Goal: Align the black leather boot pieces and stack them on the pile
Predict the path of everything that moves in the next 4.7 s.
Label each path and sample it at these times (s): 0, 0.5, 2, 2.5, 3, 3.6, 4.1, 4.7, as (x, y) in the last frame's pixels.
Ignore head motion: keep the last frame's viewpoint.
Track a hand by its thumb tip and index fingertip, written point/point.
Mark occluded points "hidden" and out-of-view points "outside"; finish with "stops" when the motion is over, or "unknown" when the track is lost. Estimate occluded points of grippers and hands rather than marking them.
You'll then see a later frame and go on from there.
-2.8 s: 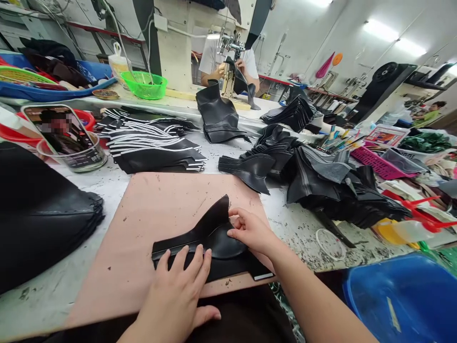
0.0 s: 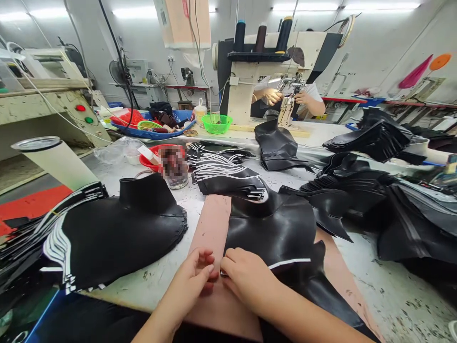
curved black leather heel piece: (311, 278) (311, 278) (311, 278) (311, 278) (307, 285) (317, 322) outside (315, 339)
narrow taped black leather panel: (293, 322) (293, 322) (293, 322) (293, 322) (291, 321) outside outside outside
large black leather boot upper: (271, 232) (265, 235) (272, 232) (265, 233) (270, 230) (284, 249) (294, 256) (297, 248)
left hand: (213, 263)/(213, 255) (226, 267)/(220, 254) (233, 265)/(220, 260) (223, 259)/(216, 259) (230, 260)/(228, 263) (230, 278)/(237, 282) (259, 304)/(266, 319) (255, 342)/(268, 330)
right hand: (226, 275)/(225, 279) (228, 271)/(225, 281) (240, 275)/(238, 276) (270, 246)/(275, 241) (322, 304)/(321, 290) (293, 301)/(299, 311) (299, 333)/outside (276, 320)/(286, 327)

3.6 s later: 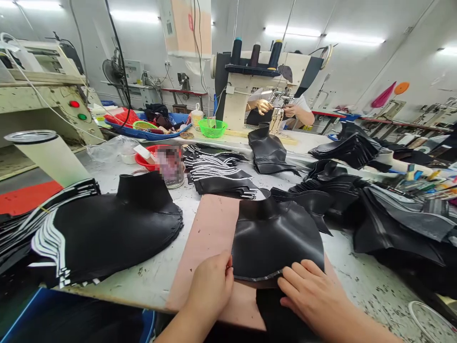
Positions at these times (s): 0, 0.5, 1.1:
curved black leather heel piece: (303, 303) (311, 336) (301, 317)
narrow taped black leather panel: (275, 322) outside (289, 342)
large black leather boot upper: (275, 240) (283, 246) (285, 240)
left hand: (226, 270)/(232, 273) (253, 292)/(259, 306) (250, 324)/(261, 315)
right hand: (283, 288)/(288, 296) (288, 312)/(293, 325) (267, 305)/(276, 311)

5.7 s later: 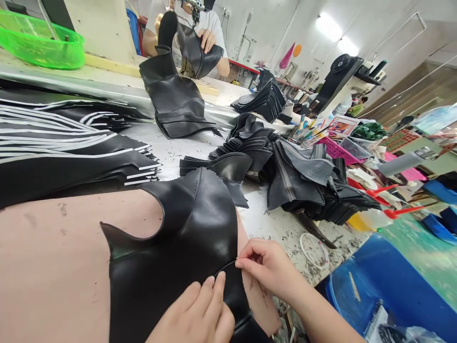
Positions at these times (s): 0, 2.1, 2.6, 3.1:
curved black leather heel piece: (225, 295) (172, 135) stops
large black leather boot upper: (179, 248) (180, 105) stops
right hand: (236, 260)/(239, 268) outside outside outside

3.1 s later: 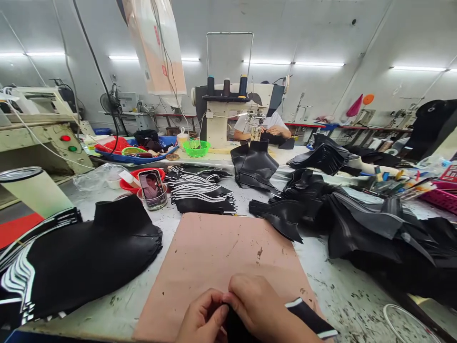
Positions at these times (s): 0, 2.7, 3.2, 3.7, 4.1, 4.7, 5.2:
narrow taped black leather panel: (268, 324) hidden (230, 319) (229, 319) (232, 318) (226, 329) (244, 325)
curved black leather heel piece: (282, 214) (287, 214) (243, 293) (241, 295) (249, 300) (245, 296) (246, 279)
right hand: (227, 292)/(233, 303) (263, 217)/(258, 218) (206, 286)/(212, 291) (203, 289)/(210, 296) (215, 289)/(218, 282) (259, 259)/(242, 283) (254, 280)/(249, 255)

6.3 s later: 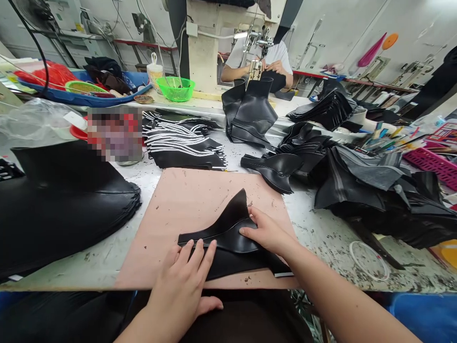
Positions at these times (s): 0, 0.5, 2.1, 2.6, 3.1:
narrow taped black leather panel: (232, 264) (241, 260) hidden hidden hidden
large black leather boot upper: (61, 205) (61, 205) (61, 205) (18, 225) (22, 226)
left hand: (219, 297)/(213, 244) (234, 301)/(230, 244) (0, 268)/(16, 265) outside/(7, 257) (25, 176)/(45, 155)

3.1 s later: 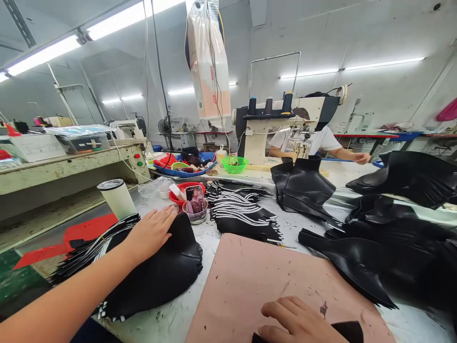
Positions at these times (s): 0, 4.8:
large black leather boot upper: (157, 262) (291, 273)
left hand: (168, 228)/(177, 215) (261, 291)/(260, 295)

